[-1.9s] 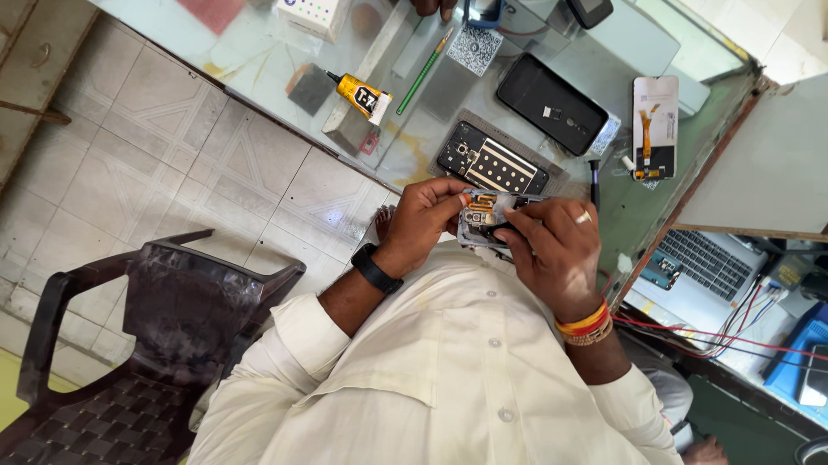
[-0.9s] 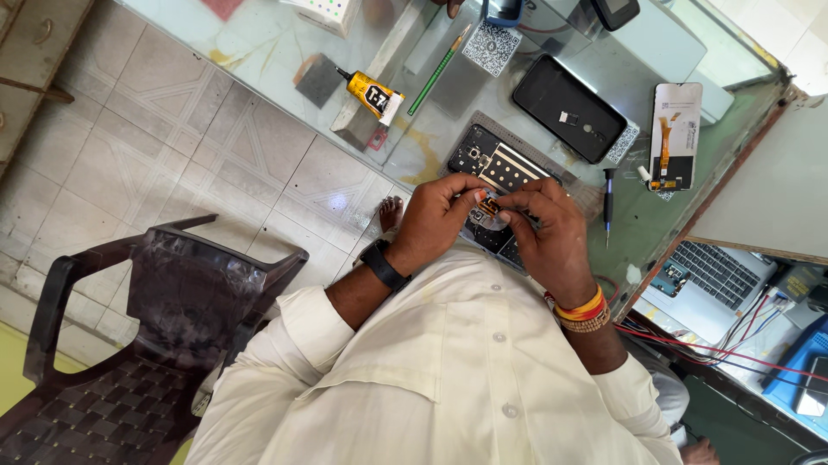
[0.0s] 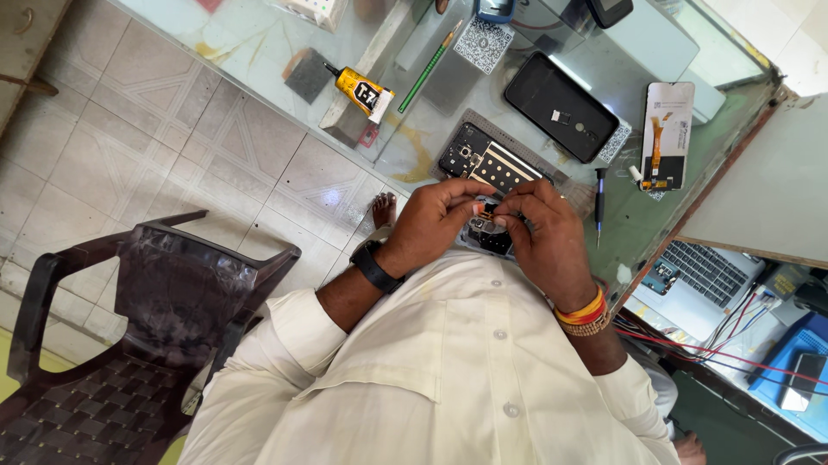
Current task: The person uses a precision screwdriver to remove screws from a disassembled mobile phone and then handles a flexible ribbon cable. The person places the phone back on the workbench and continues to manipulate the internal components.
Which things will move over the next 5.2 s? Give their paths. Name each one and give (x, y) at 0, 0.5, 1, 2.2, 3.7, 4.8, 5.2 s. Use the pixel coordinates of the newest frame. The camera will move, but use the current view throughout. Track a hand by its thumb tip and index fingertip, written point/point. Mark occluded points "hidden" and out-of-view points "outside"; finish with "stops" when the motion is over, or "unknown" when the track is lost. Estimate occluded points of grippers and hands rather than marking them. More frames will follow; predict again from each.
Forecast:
gray phone inner frame: (489, 232) (495, 216) (495, 216) (492, 222) (502, 232) (523, 193) (582, 189)
small orange ribbon cable: (485, 213) (495, 203) (494, 204) (493, 213) (497, 218) (588, 218) (633, 235)
left hand: (479, 207)/(491, 191) (491, 207)/(497, 173) (488, 208)/(503, 172) (482, 212)/(501, 179) (486, 214)/(504, 182) (481, 180)/(494, 147) (567, 162)/(581, 132)
right hand: (499, 216)/(502, 210) (504, 209)/(507, 202) (500, 200)/(513, 185) (506, 216)/(510, 198) (507, 220)/(506, 212) (610, 209)/(613, 205) (651, 230)/(655, 224)

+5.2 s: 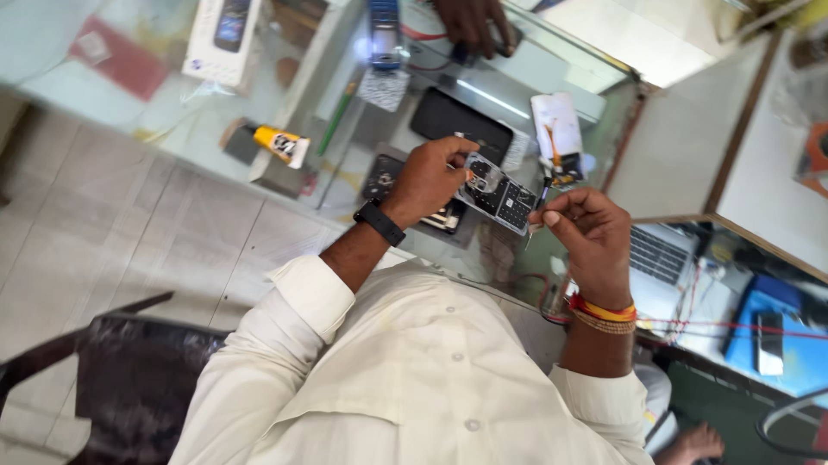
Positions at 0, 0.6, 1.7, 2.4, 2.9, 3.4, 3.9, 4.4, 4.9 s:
gray phone inner frame: (495, 194) (509, 155) (557, 149) (538, 188) stops
small orange ribbon cable: (536, 222) (573, 203) (537, 210) (540, 220) (473, 226) (462, 228) (418, 218) (387, 198) (381, 186)
left hand: (471, 172)/(477, 145) (489, 129)/(499, 101) (559, 111)/(579, 86) (560, 157)/(579, 138) (469, 214)/(479, 201) (449, 222)/(464, 213) (408, 229)/(412, 220) (375, 193)/(374, 192) (372, 179)/(371, 181)
right hand: (549, 214)/(549, 208) (583, 193)/(588, 191) (554, 211)/(556, 207) (558, 223)/(560, 220) (475, 221)/(478, 193) (461, 226)/(459, 190) (436, 221)/(426, 191) (420, 209)/(424, 191) (404, 213)/(411, 204)

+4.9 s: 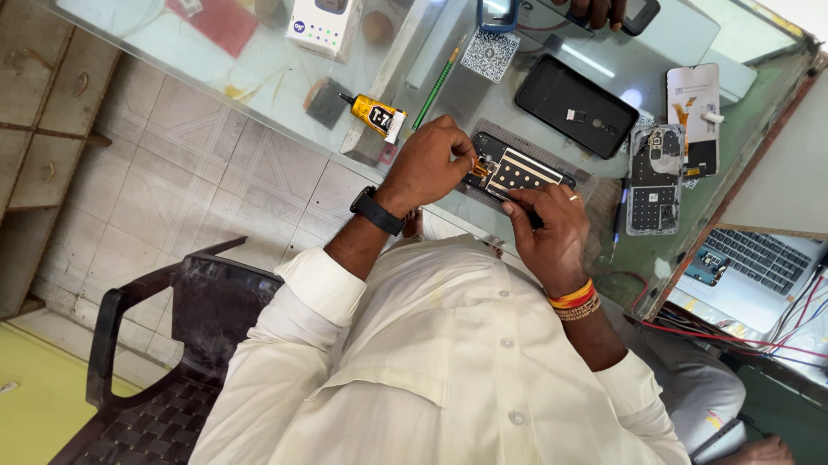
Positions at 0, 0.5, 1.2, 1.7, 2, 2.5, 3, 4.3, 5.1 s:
right hand: (505, 203)/(514, 194) (491, 203)/(488, 189) (487, 202)/(483, 185) (485, 199)/(482, 183) (491, 197)/(489, 184) (490, 199)/(483, 186) (488, 201)/(483, 184) (494, 191)/(491, 185) (489, 197)/(484, 185)

